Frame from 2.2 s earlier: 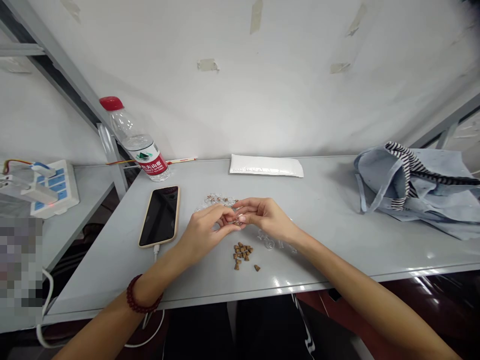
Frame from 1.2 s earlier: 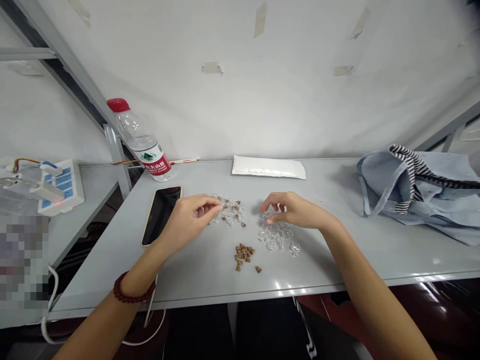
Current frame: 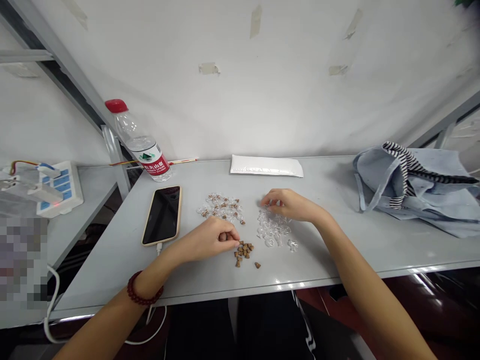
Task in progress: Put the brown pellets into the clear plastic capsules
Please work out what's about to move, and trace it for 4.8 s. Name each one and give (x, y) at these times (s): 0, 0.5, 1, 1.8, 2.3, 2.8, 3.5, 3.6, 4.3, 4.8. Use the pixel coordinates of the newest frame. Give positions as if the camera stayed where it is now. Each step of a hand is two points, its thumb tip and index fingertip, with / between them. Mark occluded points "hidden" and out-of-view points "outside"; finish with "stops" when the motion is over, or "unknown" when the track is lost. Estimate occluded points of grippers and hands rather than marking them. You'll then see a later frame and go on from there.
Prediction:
clear plastic capsule: hidden (262, 211) (243, 220) (231, 217) hidden hidden hidden hidden hidden hidden
clear plastic capsule: hidden hidden hidden hidden hidden (265, 209) (244, 213) (243, 213) (242, 214) (226, 217)
left hand: (238, 243)/(238, 247) (239, 232)/(239, 235) (242, 227)/(241, 226) (232, 218)/(227, 224) (240, 243)/(243, 244) (238, 242)/(240, 247) (237, 216)/(240, 216) (238, 217)/(241, 217) (241, 222)/(244, 215) (231, 217)/(233, 212)
right hand: (273, 207)/(262, 208) (267, 212)/(265, 213) (248, 217)/(240, 219) (250, 210)/(244, 201) (268, 211)/(261, 205) (267, 211)/(265, 209) (241, 207)/(243, 219) (239, 209)/(244, 224) (240, 210)/(240, 219) (250, 204)/(247, 206)

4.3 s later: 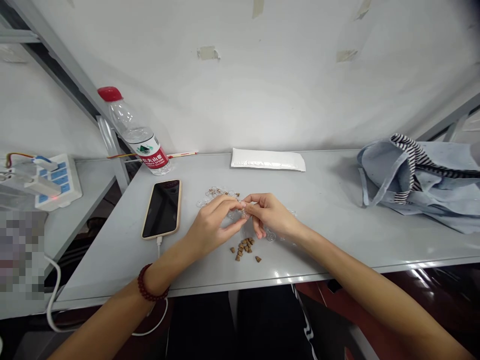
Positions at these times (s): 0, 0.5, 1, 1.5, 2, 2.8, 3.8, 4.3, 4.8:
clear plastic capsule: (243, 208) (226, 211) hidden hidden hidden hidden hidden hidden hidden
clear plastic capsule: hidden hidden hidden (260, 213) (244, 217) (242, 224) hidden hidden hidden
clear plastic capsule: hidden hidden hidden hidden hidden hidden (260, 226) (255, 225) (249, 220)
left hand: (242, 216)/(245, 209) (232, 211)/(233, 206) (233, 236)/(237, 238) (231, 246)/(235, 253) (240, 218)/(243, 218) (246, 225)/(236, 231) (244, 250)/(247, 243) (245, 244)/(247, 248) (245, 226)/(247, 226)
right hand: (240, 204)/(240, 213) (251, 197)/(248, 200) (270, 224)/(261, 220) (266, 217)/(261, 216) (247, 219)/(244, 224) (248, 227)/(241, 235) (264, 235)/(261, 224) (259, 229)/(256, 225) (252, 223)/(249, 219)

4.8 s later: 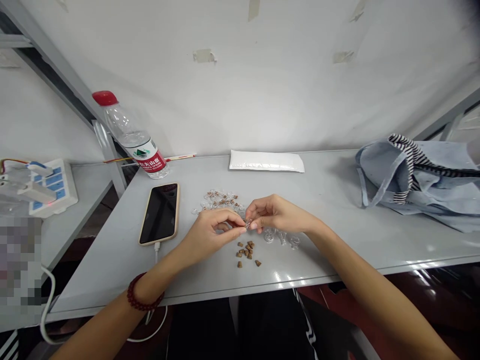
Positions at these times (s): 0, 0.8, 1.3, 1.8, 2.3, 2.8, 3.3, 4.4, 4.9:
clear plastic capsule: (247, 224) (215, 203) hidden hidden hidden hidden hidden hidden hidden
clear plastic capsule: hidden hidden hidden hidden hidden (262, 222) (241, 222) (221, 205) hidden
left hand: (244, 230)/(246, 230) (216, 200)/(205, 218) (232, 271)/(228, 260) (240, 245)/(241, 248) (239, 245)/(240, 248) (240, 241)/(239, 244) (239, 226)/(239, 225) (223, 203)/(222, 204) (238, 267)/(235, 260)
right hand: (251, 227)/(248, 223) (240, 201)/(238, 195) (271, 239)/(263, 230) (264, 240)/(262, 238) (260, 234)/(246, 230) (268, 223)/(264, 226) (245, 226)/(240, 226) (258, 192)/(246, 194) (281, 227)/(275, 220)

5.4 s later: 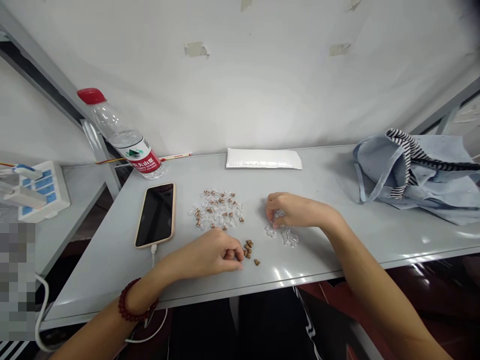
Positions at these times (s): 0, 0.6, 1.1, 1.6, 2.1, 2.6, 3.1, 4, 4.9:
clear plastic capsule: (271, 221) (238, 216) (236, 223) (249, 196) (248, 197) (247, 199) (244, 204) (244, 203) (248, 200)
brown pellet: (233, 256) hidden hidden (199, 211) (194, 218) (190, 225) hidden hidden hidden
left hand: (242, 266)/(242, 267) (234, 216)/(234, 215) (240, 223)/(240, 232) (207, 208)/(213, 195) (199, 219)/(196, 200) (206, 198)/(206, 201) (205, 197)/(210, 198) (209, 205)/(210, 188) (205, 188)/(203, 182)
right hand: (277, 224)/(274, 224) (238, 221)/(233, 221) (240, 223)/(233, 230) (251, 200)/(247, 198) (251, 199)/(247, 200) (249, 201)/(246, 204) (246, 206)/(244, 207) (248, 206)/(244, 208) (251, 203)/(247, 204)

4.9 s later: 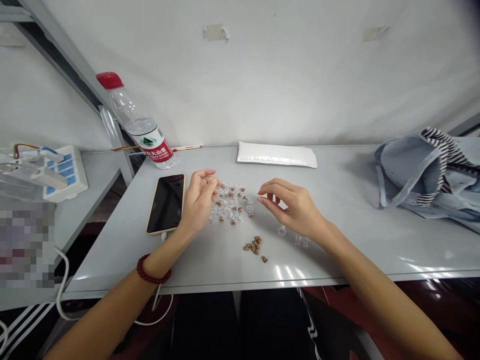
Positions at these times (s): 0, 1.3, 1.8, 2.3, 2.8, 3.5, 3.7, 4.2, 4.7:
clear plastic capsule: hidden hidden hidden (255, 224) (253, 216) (251, 210) (250, 210) (247, 211) (244, 213)
left hand: (216, 181)/(215, 174) (249, 250)/(249, 247) (249, 242)/(244, 245) (248, 242)/(243, 246) (251, 231)/(247, 235) (254, 221)/(250, 222) (252, 214)/(246, 216) (252, 218)/(245, 217) (247, 221)/(247, 216)

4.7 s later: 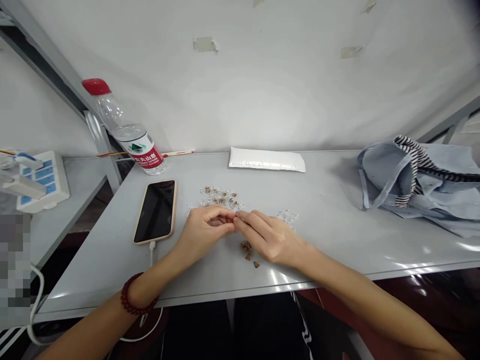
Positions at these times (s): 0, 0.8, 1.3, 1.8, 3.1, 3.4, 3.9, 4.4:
clear plastic capsule: hidden hidden hidden (268, 210) (239, 221) (227, 213) hidden hidden
left hand: (239, 226)/(238, 221) (231, 221)/(232, 220) (240, 242)/(241, 246) (241, 231)/(248, 228) (243, 227)/(246, 220) (232, 215)/(234, 205) (246, 239)/(257, 238) (249, 240)/(254, 245)
right hand: (245, 226)/(235, 224) (295, 205)/(288, 201) (293, 214)/(286, 212) (276, 209)/(267, 211) (243, 225)/(235, 227) (266, 194)/(261, 193) (293, 218)/(289, 211) (293, 212)/(291, 210)

